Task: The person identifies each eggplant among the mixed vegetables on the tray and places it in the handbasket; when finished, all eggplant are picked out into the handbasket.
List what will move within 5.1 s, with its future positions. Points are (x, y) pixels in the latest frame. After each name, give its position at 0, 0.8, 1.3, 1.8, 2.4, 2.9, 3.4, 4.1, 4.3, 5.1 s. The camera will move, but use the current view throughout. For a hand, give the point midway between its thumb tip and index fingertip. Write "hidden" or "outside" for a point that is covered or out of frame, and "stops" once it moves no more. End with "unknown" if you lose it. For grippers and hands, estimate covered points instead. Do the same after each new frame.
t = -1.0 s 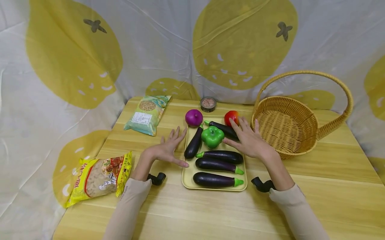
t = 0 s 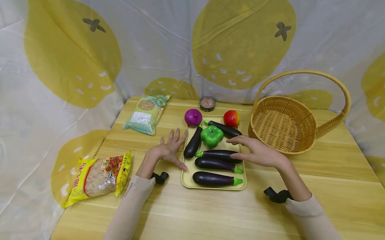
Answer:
dark purple eggplant with green stem: (221, 156) (221, 156) (220, 156) (221, 156) (222, 153) (245, 135) (274, 115) (281, 116) (286, 117) (279, 120)
right hand: (225, 149) (223, 156) (221, 157) (221, 157) (224, 154) (248, 136) (277, 116) (283, 114) (288, 114) (281, 119)

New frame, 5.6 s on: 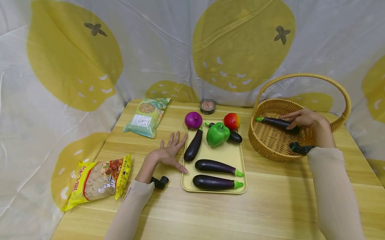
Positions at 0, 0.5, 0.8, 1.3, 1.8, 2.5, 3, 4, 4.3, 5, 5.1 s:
dark purple eggplant with green stem: (217, 167) (217, 167) (217, 167) (217, 167) (217, 167) (217, 167) (217, 167) (214, 166) (214, 166) (222, 153) (227, 149)
right hand: (280, 124) (280, 120) (279, 120) (279, 119) (271, 120) (232, 147) (211, 162) (206, 165) (206, 166) (215, 152) (219, 148)

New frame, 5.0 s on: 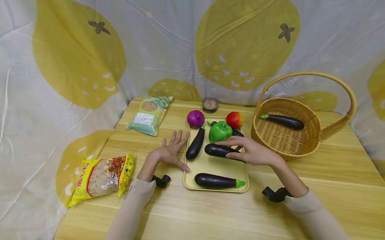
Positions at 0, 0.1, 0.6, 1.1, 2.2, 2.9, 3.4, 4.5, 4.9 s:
dark purple eggplant with green stem: (224, 152) (229, 148) (245, 128) (259, 121) (285, 119) (284, 110) (282, 113) (279, 118) (279, 118)
right hand: (217, 151) (221, 147) (238, 126) (252, 118) (275, 113) (278, 108) (276, 111) (272, 115) (270, 115)

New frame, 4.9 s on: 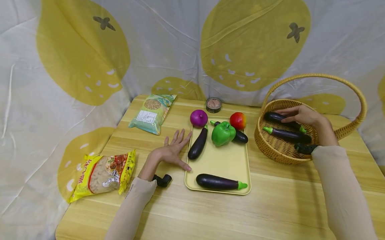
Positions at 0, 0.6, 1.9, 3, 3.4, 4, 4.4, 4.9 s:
dark purple eggplant with green stem: (220, 183) (220, 183) (220, 183) (218, 183) (219, 183) (222, 179) (231, 161) (257, 137)
right hand: (275, 117) (275, 117) (223, 173) (208, 184) (208, 184) (211, 180) (222, 162) (250, 136)

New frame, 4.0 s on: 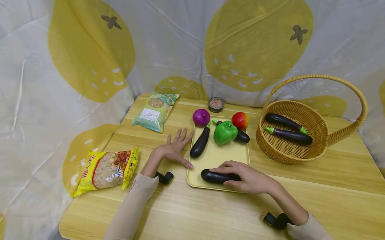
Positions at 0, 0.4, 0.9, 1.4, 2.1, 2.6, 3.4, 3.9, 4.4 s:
dark purple eggplant with green stem: (223, 177) (233, 159) (259, 136) (283, 127) (285, 121) (285, 124) (287, 125) (284, 126) (284, 126)
right hand: (213, 178) (224, 159) (252, 135) (275, 125) (276, 118) (278, 122) (275, 122) (278, 121) (242, 124)

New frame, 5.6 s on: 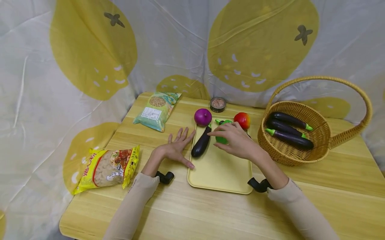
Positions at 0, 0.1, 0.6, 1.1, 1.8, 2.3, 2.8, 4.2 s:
dark purple eggplant with green stem: (202, 143) (202, 143) (202, 143) (202, 144) (202, 144) (200, 134) (245, 121) (291, 121)
right hand: (207, 141) (204, 141) (194, 150) (195, 151) (194, 153) (193, 140) (233, 121) (276, 114)

